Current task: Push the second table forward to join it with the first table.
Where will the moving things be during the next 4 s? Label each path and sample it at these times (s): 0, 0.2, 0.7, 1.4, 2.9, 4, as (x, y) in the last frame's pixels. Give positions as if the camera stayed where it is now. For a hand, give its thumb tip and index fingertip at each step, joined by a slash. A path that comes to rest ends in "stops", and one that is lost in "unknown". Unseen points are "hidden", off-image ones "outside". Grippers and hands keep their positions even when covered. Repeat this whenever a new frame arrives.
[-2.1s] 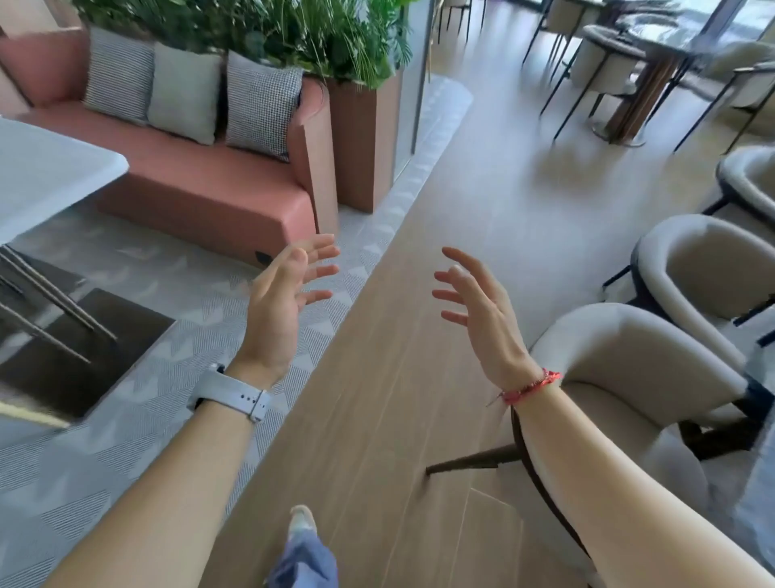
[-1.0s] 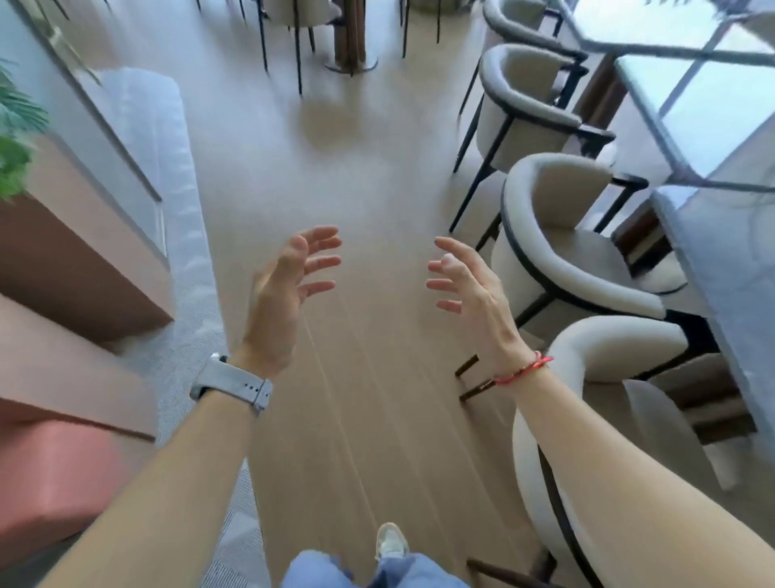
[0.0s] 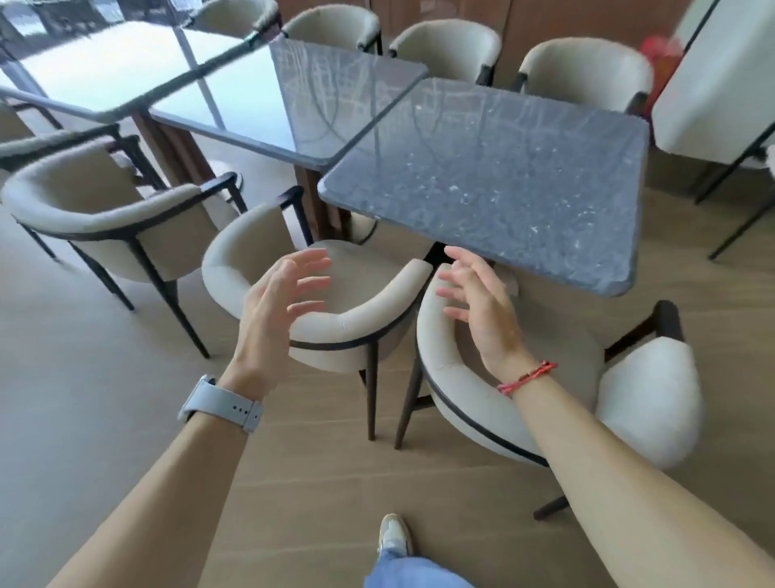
square grey speckled stone table: (503, 176) (503, 176) (503, 176) (503, 176) (482, 181) (486, 164)
left hand: (294, 260)/(329, 254) (307, 199)/(337, 202) (317, 162)/(344, 171) (392, 191)/(402, 197) (418, 210)/(411, 197) (418, 208)/(415, 197)
right hand: (456, 266)/(440, 249) (449, 224)/(438, 211) (427, 201)/(427, 194) (453, 220)/(457, 219) (458, 219)/(477, 212) (459, 219)/(476, 213)

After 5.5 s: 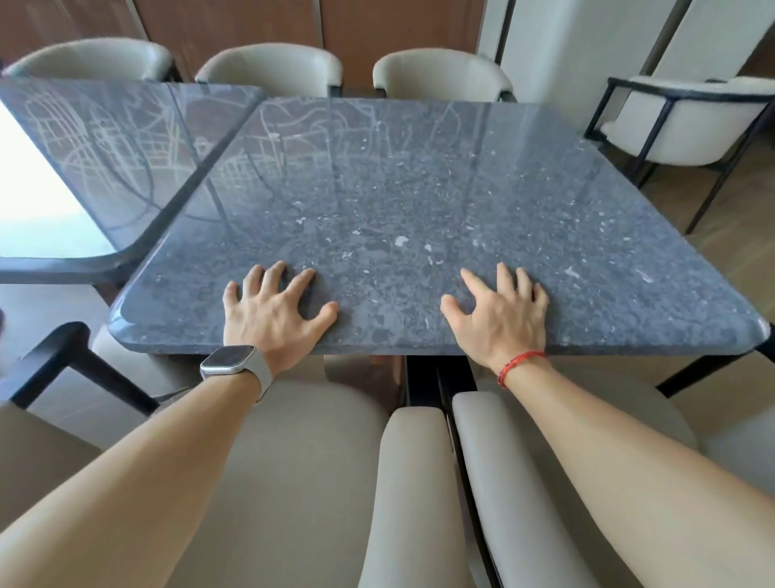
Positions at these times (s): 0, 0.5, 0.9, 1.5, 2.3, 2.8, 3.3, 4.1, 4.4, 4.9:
square grey speckled stone table: (412, 194) (414, 196) (413, 195) (413, 192) (413, 188) (417, 181) (414, 178) stops
left hand: (332, 302)/(309, 276) (335, 297)/(310, 270) (334, 296)/(310, 267) (334, 286)/(312, 258) (335, 275)/(314, 252) (336, 265)/(317, 242) (336, 260)/(317, 237) (338, 251)/(319, 231) (340, 248)/(321, 227) (341, 243)/(323, 223)
right hand: (449, 299)/(465, 275) (450, 294)/(464, 273) (449, 294)/(463, 271) (445, 285)/(460, 265) (444, 273)/(458, 256) (442, 267)/(456, 250) (440, 260)/(455, 246) (439, 252)/(452, 238) (438, 249)/(453, 236) (439, 244)/(453, 233)

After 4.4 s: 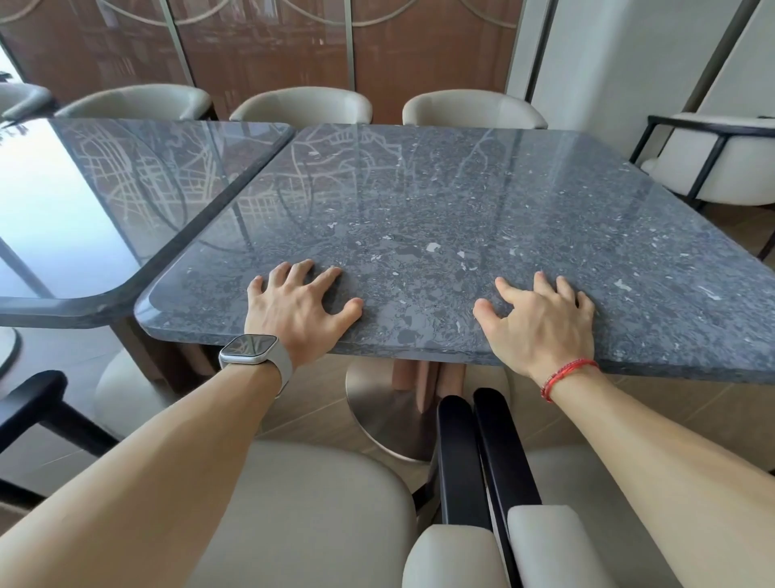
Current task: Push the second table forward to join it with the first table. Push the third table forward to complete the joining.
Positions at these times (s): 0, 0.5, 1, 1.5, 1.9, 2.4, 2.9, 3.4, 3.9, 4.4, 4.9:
square grey speckled stone table: (448, 212) (448, 212) (449, 207) (447, 202) (436, 183) (442, 172) (507, 136) stops
right hand: (482, 300)/(498, 283) (483, 293)/(498, 279) (480, 291)/(493, 275) (481, 290)/(494, 273) (481, 297)/(500, 277) (481, 296)/(500, 279) (485, 287)/(506, 252) outside/(752, 85) unknown

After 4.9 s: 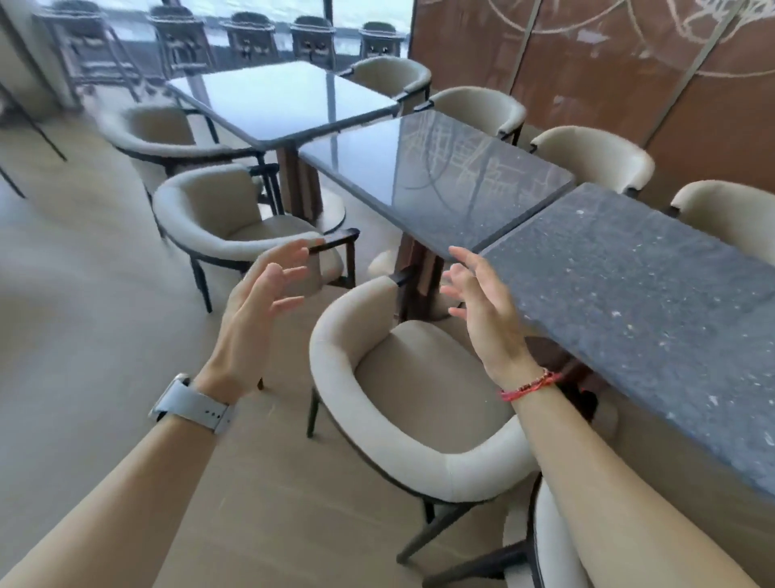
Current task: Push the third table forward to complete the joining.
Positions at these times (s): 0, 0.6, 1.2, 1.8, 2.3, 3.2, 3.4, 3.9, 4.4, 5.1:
left hand: (282, 259)/(309, 240) outside outside outside outside outside outside outside outside outside
right hand: (453, 268)/(445, 249) (23, 296)/(27, 277) outside outside outside outside outside outside outside outside

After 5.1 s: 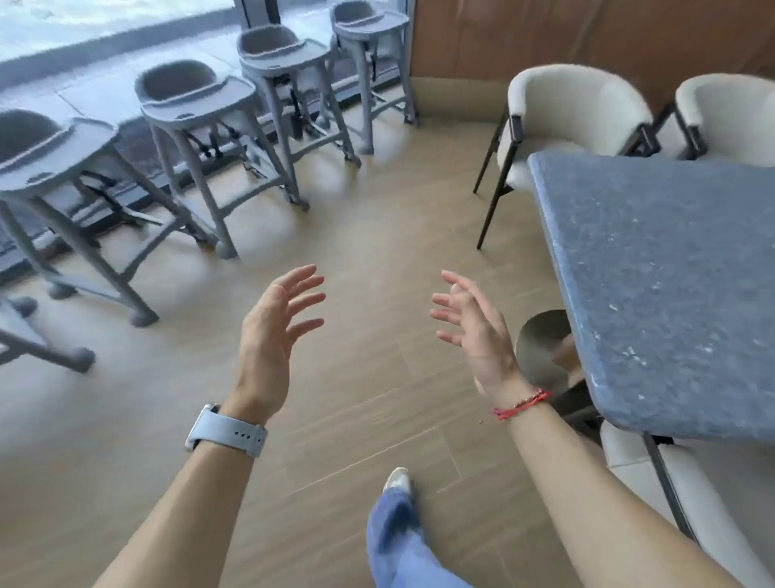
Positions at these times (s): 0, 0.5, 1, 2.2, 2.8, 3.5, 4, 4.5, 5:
square grey speckled stone table: (678, 279) (678, 279) (678, 279) (678, 279) (678, 279) (678, 279) (672, 282) (685, 266) (687, 258)
left hand: (292, 279)/(316, 267) (449, 112)/(463, 131) (509, 92)/(528, 129) (575, 127)/(588, 158) (578, 194)/(588, 215) (586, 266)/(606, 264) stops
right hand: (450, 290)/(437, 271) (557, 177)/(547, 178) (588, 182)/(595, 184) (593, 195)/(606, 208) (588, 238)/(598, 252) (587, 276)/(621, 291) (595, 281)/(621, 295) (596, 282)/(629, 301) (601, 285)/(630, 301)

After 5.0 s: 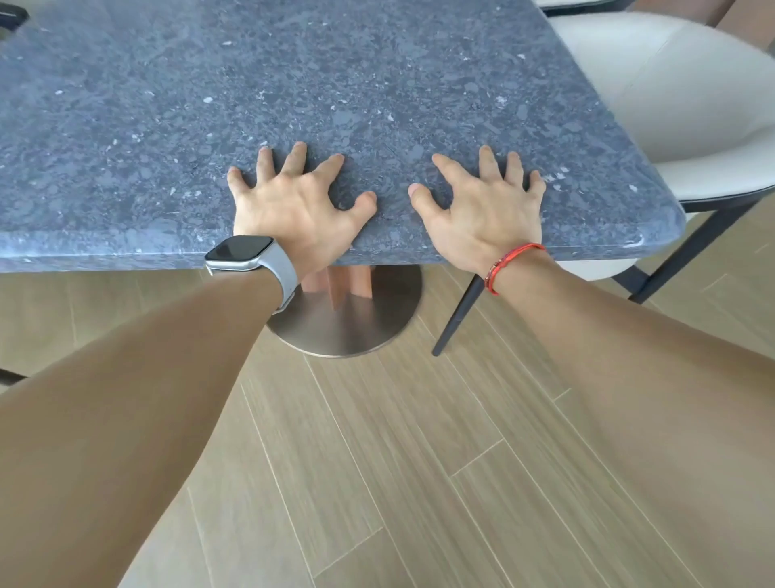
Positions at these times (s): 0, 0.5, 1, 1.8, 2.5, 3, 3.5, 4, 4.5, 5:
square grey speckled stone table: (303, 79) (293, 76) (298, 73) (310, 67) (309, 73) (314, 81) (311, 51) stops
left hand: (370, 195)/(338, 166) (371, 193)/(339, 159) (376, 187)/(343, 154) (401, 172)/(362, 142) (401, 173)/(361, 140) (401, 177)/(361, 141) (386, 147)/(360, 135) unknown
right hand: (415, 186)/(439, 156) (416, 188)/(437, 158) (420, 182)/(439, 155) (441, 162)/(453, 139) (443, 166)/(458, 140) (446, 167)/(462, 144) (454, 153)/(471, 126) outside unknown

